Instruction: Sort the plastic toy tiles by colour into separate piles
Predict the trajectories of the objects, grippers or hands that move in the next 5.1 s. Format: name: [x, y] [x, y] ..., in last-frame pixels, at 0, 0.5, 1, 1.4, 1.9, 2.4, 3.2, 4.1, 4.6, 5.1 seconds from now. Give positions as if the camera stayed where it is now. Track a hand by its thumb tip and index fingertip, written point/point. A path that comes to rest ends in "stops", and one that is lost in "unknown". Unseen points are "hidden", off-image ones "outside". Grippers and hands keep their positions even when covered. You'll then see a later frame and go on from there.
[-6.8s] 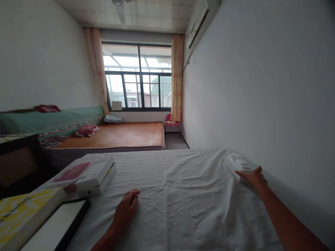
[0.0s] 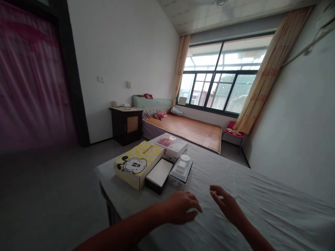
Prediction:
black cardboard box: [159, 175] [159, 175] [159, 175] [159, 175] [172, 170] [170, 161] [177, 146] [201, 174] [212, 165] [215, 157]
flat white cardboard insert: [160, 172] [160, 172] [161, 168] [168, 168] [198, 167] [218, 194] [219, 195] [207, 183] [210, 165] [214, 157]
white moulded plastic tray: [182, 167] [186, 163] [190, 158] stops
open white box base: [181, 175] [184, 170] [189, 168] stops
left hand: [196, 215]/[203, 214] [154, 202]/[161, 201] [153, 208]/[161, 206] [155, 196]/[162, 189] [176, 185]/[166, 166] [169, 174]/[179, 162] [174, 161]/[184, 164] [197, 192]/[198, 171] [210, 177]/[203, 154] [219, 165]/[211, 152]
right hand: [211, 192]/[209, 188] [188, 176]/[189, 177] [150, 180]/[153, 171] [167, 169]/[161, 160] [214, 166]/[214, 161] [237, 197]/[237, 192] [240, 198]/[239, 193] [206, 202]/[201, 190] [247, 187]/[244, 180] [241, 203]/[235, 197]

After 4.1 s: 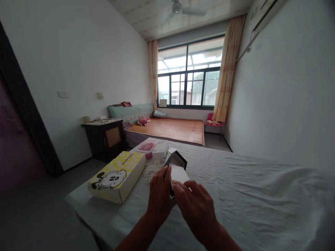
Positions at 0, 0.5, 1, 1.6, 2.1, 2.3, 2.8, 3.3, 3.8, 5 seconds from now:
black cardboard box: [175, 169] [185, 158] [194, 150] [194, 153] stops
flat white cardboard insert: [180, 176] [184, 159] [194, 150] stops
white moulded plastic tray: [171, 157] [171, 157] [171, 157] [171, 157] [173, 158] [189, 159] [200, 171] [198, 173] [194, 176] [215, 172]
open white box base: [172, 167] [172, 167] [172, 167] [172, 167] [171, 165] [172, 165] [173, 160] [174, 159] [157, 161] [198, 185]
bunch of blue toy tiles: hidden hidden hidden hidden [163, 161] [163, 161] [172, 158] [174, 156] [160, 163] [160, 177]
left hand: [175, 187]/[170, 168] [185, 170]/[175, 150] [198, 156]/[190, 147] [163, 168]/[159, 157] [166, 171]/[161, 161] [177, 174]/[166, 161] [177, 169]/[166, 159] [173, 168]/[163, 152] [152, 173]/[160, 151] [196, 211]/[186, 179]
right hand: [178, 193]/[173, 185] [214, 170]/[212, 164] [218, 184]/[213, 180] [178, 176]/[178, 169] [174, 157]/[177, 153] [190, 159]/[194, 155] [204, 176]/[207, 170] [202, 177]/[204, 171] [198, 181]/[199, 172] [217, 170]/[220, 166]

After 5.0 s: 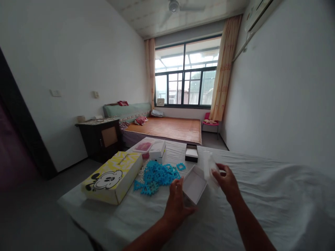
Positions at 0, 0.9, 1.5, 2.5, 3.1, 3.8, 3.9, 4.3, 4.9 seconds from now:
white moulded plastic tray: [211, 171] [200, 189] [205, 189] [175, 148] stops
open white box base: [194, 185] [184, 180] [184, 180] [174, 146] [178, 149] stops
white phone box lid with label: [158, 149] [158, 149] [158, 149] [158, 149] [158, 149] [156, 149] [157, 149] [169, 142] [198, 165]
left hand: [193, 210]/[183, 178] [179, 195]/[186, 182] [177, 194]/[187, 189] [181, 199]/[188, 197] [189, 202]/[190, 201] [188, 202]/[191, 202] unknown
right hand: [213, 169]/[216, 166] [209, 212]/[208, 191] [213, 203]/[207, 184] [181, 155]/[178, 146] [195, 161]/[194, 152] [148, 155]/[156, 144] [148, 155]/[157, 145] [168, 147]/[173, 140] [202, 177]/[204, 168]

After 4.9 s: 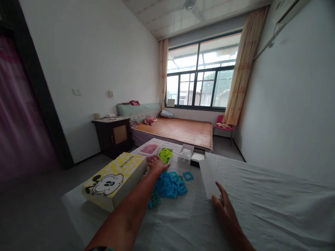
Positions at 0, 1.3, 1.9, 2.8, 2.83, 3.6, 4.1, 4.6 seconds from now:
white phone box lid with label: [208, 178] [206, 181] [234, 175] [223, 199] [223, 199] [224, 200] [227, 188] [214, 158]
white phone box base: [165, 158] [159, 161] [191, 182] [222, 223] [222, 222] [226, 226] [227, 207] [214, 168]
bunch of green toy tiles: [165, 155] [158, 191] stops
left hand: [170, 164]/[158, 157] [157, 173]/[170, 168] [188, 197]/[179, 167] [210, 231]/[215, 203] [210, 231]/[214, 203] [200, 218]/[211, 206] [197, 215]/[209, 208] [198, 213]/[208, 209]
right hand: [214, 195]/[216, 183] [214, 198]/[215, 184] [240, 190]/[242, 179] [221, 222]/[221, 203] [222, 223]/[222, 203] [228, 231]/[256, 208] [220, 205]/[244, 200] [208, 169]/[230, 167]

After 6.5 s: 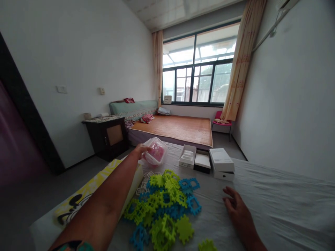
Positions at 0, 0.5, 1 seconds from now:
clear plastic tub of pink tiles: [154, 152] [158, 152] [182, 206]
left hand: [155, 147]/[149, 148] [155, 148]/[151, 148] [162, 190]/[171, 198]
right hand: [225, 199]/[226, 188] [215, 201]/[215, 187] [183, 235]/[175, 215]

